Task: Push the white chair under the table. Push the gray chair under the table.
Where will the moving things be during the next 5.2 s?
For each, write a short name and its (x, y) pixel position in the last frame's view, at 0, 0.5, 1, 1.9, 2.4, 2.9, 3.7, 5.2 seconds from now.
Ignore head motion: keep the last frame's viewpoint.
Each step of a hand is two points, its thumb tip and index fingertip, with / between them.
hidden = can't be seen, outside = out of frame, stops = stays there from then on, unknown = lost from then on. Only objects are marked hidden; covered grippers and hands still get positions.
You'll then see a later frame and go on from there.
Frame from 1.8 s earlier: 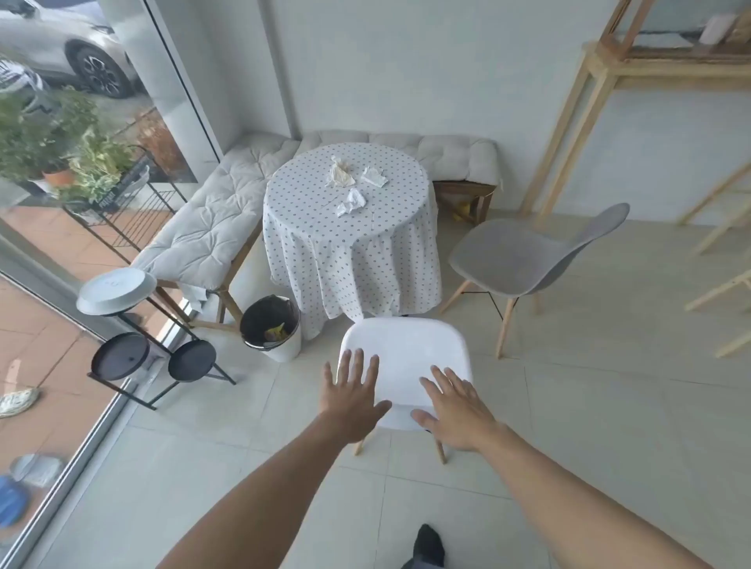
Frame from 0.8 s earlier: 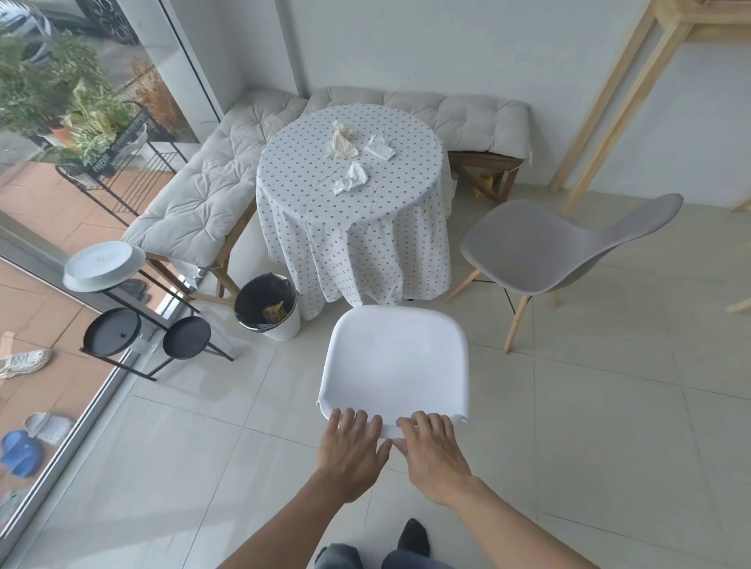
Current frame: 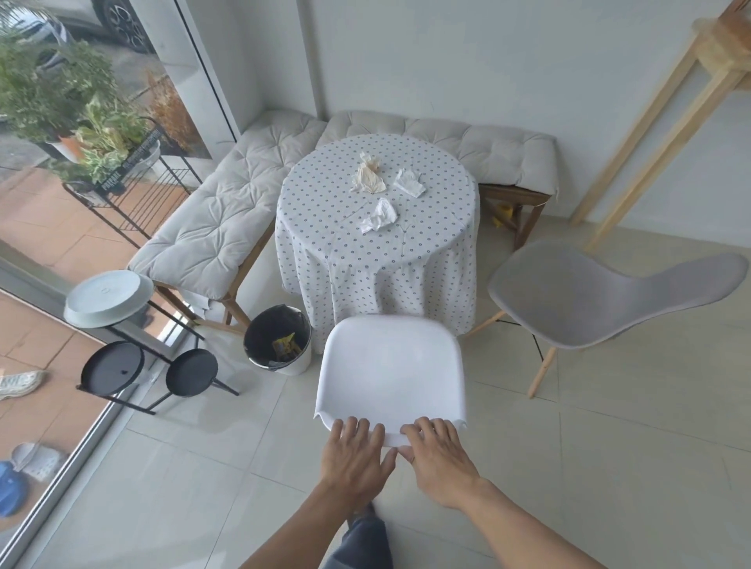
white chair: (391, 375) (356, 330) (350, 304) (377, 315) stops
gray chair: (587, 298) (587, 298) (587, 298) (587, 298) (587, 298) (587, 298) (583, 286) (496, 231)
left hand: (392, 447)/(372, 435) (347, 381)/(332, 375) (337, 330)/(325, 324) (526, 278)/(520, 253) (673, 268)/(655, 243) (680, 276)/(658, 260) (737, 281)/(695, 283) (599, 175)/(592, 195)
right hand: (403, 445)/(405, 435) (358, 379)/(362, 372) (346, 330)/(352, 325) (571, 280)/(584, 269) (733, 273)/(736, 256) (718, 268)/(708, 255) (741, 277)/(712, 276) (597, 174)/(584, 178)

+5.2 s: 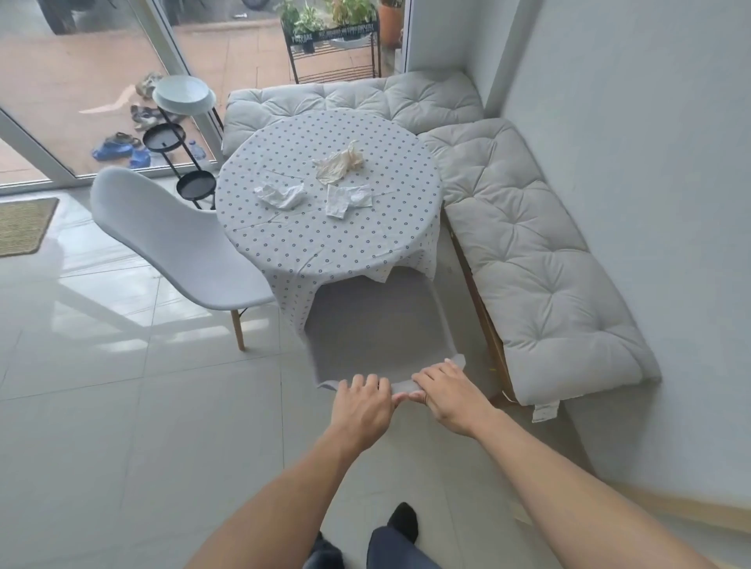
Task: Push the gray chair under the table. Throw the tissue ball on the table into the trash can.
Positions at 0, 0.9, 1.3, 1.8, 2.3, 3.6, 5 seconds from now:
crumpled white tissue: (280, 196) (280, 196) (280, 196) (280, 196) (284, 193) (330, 165) (255, 151)
flatter white tissue: (347, 199) (347, 199) (347, 199) (347, 199) (345, 197) (361, 170) (292, 159)
crumpled beige tissue: (339, 165) (339, 165) (339, 165) (339, 165) (339, 165) (339, 165) (283, 175)
left hand: (402, 391)/(376, 397) (334, 328)/(318, 302) (239, 269)/(232, 246) (240, 212)/(235, 193) (290, 193)/(287, 179) (325, 171)/(336, 166) (239, 149)/(249, 149)
right hand: (412, 391)/(419, 382) (375, 334)/(389, 307) (300, 280)/(325, 257) (291, 208)/(311, 193) (325, 202)/(340, 187) (358, 169)/(356, 158) (290, 157)/(285, 154)

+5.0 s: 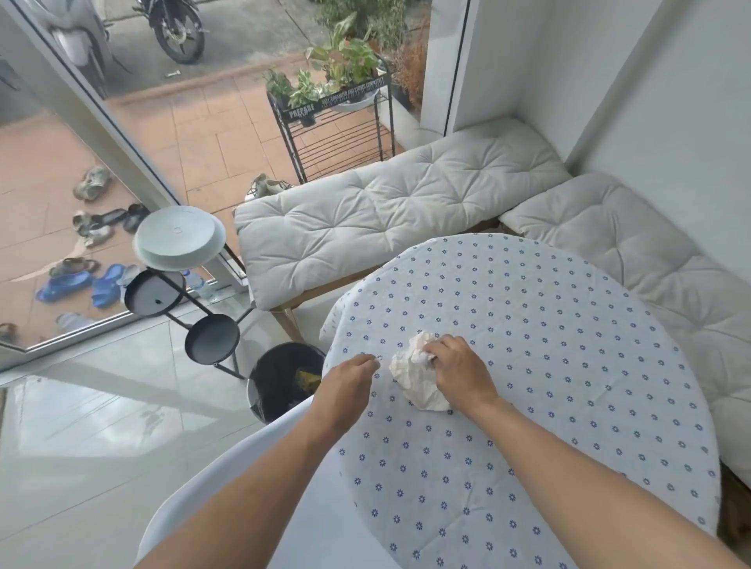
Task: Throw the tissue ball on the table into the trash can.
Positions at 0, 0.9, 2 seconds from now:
crumpled white tissue: (375, 360) (240, 359) hidden
flatter white tissue: (427, 350) (286, 359) hidden
crumpled beige tissue: (417, 375) (294, 354) hidden
left hand: (360, 375)/(371, 366) (227, 379)/(233, 377) (274, 387)/(271, 359)
right hand: (441, 362)/(428, 355) (300, 370)/(287, 359) (277, 394)/(294, 367)

